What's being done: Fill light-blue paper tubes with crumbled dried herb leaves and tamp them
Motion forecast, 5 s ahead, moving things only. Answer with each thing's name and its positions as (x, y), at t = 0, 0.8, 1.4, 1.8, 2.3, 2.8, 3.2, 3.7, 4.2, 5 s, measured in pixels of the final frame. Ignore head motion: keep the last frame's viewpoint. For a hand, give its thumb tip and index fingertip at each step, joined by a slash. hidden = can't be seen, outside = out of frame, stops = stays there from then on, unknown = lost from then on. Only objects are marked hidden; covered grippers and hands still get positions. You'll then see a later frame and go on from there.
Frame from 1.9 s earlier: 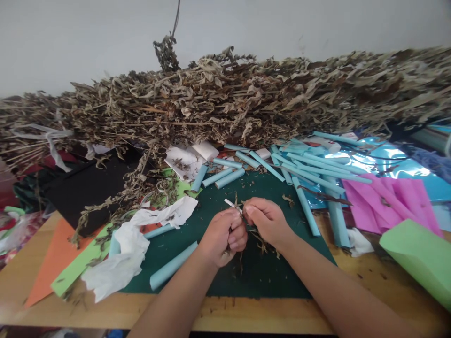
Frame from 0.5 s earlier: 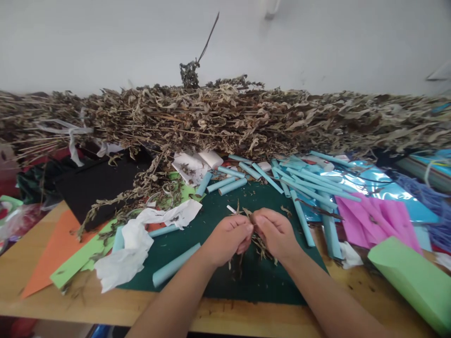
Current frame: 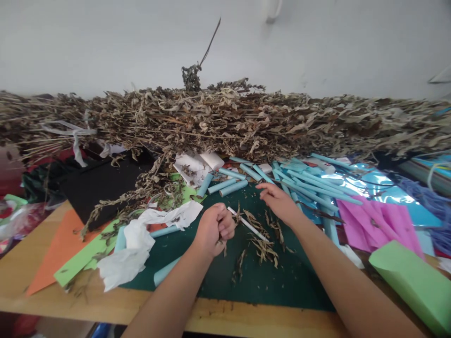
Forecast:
wide light-blue paper tube: (166, 272) (166, 272) (166, 272) (166, 272) (166, 272) (166, 272) (186, 262) (192, 249) (223, 247) (213, 228)
wad of dried herb leaves: (231, 223) hidden hidden hidden hidden (232, 261) (228, 264) (251, 247) (267, 234) (230, 218)
left hand: (227, 204)/(220, 220) (218, 227)/(226, 203) (238, 259)/(243, 209) (223, 258)/(236, 197) (274, 296)/(252, 208) (202, 275)/(201, 218) (177, 275)/(185, 258) (190, 253)/(189, 238) (235, 250)/(231, 248) (225, 225)/(223, 222)
right hand: (263, 192)/(260, 188) (224, 230)/(221, 198) (260, 231)/(254, 192) (249, 238)/(247, 190) (256, 230)/(241, 199) (244, 234)/(231, 228) (230, 262)/(236, 243) (243, 232)/(247, 222) (285, 189)/(253, 198) (235, 230)/(230, 215)

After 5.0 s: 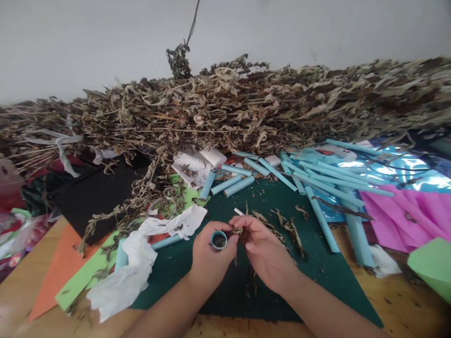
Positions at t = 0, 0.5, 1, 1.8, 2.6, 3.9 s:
wide light-blue paper tube: (218, 241) (216, 240) (216, 253) (210, 253) (218, 232) (197, 248)
wad of dried herb leaves: (238, 231) (236, 233) (213, 253) (211, 251) hidden hidden
wad of dried herb leaves: (279, 256) (279, 256) (279, 256) (279, 256) (269, 265) (228, 279)
left hand: (232, 236)/(230, 232) (232, 240)/(228, 232) (233, 261)/(235, 254) (229, 259)/(220, 257) (221, 238)/(219, 222) (212, 265)/(213, 236)
right hand: (245, 245)/(238, 227) (239, 237)/(228, 228) (222, 258)/(217, 262) (274, 253)/(265, 236) (279, 267)/(269, 259) (242, 288)/(218, 279)

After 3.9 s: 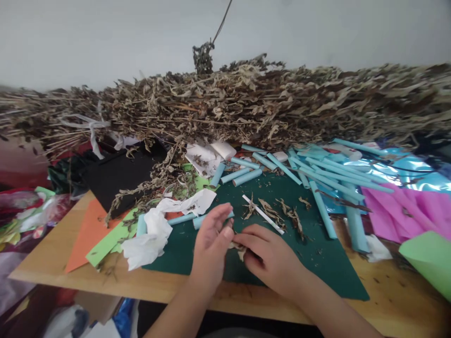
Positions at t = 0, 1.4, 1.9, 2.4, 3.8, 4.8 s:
wad of dried herb leaves: (237, 245) hidden hidden hidden (251, 254) (263, 240)
left hand: (227, 227)/(227, 208) (251, 223)/(243, 199) (259, 233)/(263, 204) (263, 223)/(263, 196) (221, 220)/(223, 196) (257, 243)/(265, 229)
right hand: (249, 251)/(229, 243) (275, 240)/(249, 206) (287, 247)/(277, 196) (301, 312)/(288, 213) (246, 248)/(240, 248) (260, 237)/(263, 221)

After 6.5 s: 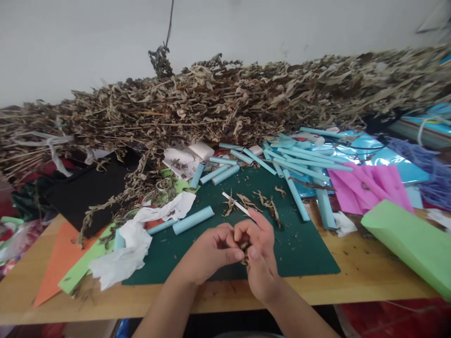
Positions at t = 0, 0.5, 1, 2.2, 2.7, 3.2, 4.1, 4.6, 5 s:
wad of dried herb leaves: (244, 248) (259, 258) hidden hidden hidden (200, 259) hidden hidden hidden
left hand: (247, 255)/(233, 254) (269, 271)/(246, 235) (264, 253)/(239, 217) (201, 246)/(219, 202) (172, 278)/(193, 215) (182, 232)/(200, 221) (205, 236)/(209, 213) (217, 243)/(213, 203) (212, 241)/(218, 203)
right hand: (253, 247)/(251, 214) (265, 258)/(256, 246) (280, 222)/(262, 237) (235, 239)/(233, 184) (181, 281)/(192, 204) (225, 243)/(215, 188) (265, 240)/(233, 195) unknown

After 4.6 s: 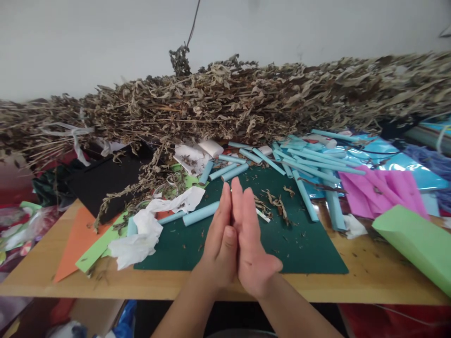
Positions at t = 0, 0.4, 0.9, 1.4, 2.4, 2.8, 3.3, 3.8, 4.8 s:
wide light-blue paper tube: (202, 214) (202, 214) (202, 214) (202, 214) (202, 214) (214, 207) (227, 207) (227, 204) (222, 203)
wad of dried herb leaves: hidden hidden hidden hidden (240, 223) (256, 181) (240, 186) (240, 191) (220, 198)
left hand: (233, 229)/(228, 194) (229, 226)/(232, 194) (238, 227)/(237, 189) (235, 230)/(238, 189) (190, 207)/(206, 176) (218, 210)/(213, 195) (229, 215)/(231, 198) (232, 214)/(228, 190) (229, 209)/(229, 198)

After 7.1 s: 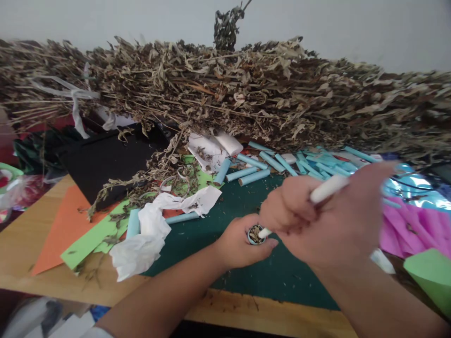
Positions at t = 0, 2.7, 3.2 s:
thin white stick: (300, 206) hidden (326, 213)
right hand: (384, 153)/(321, 220) (357, 218)/(339, 260) (343, 203)/(332, 246)

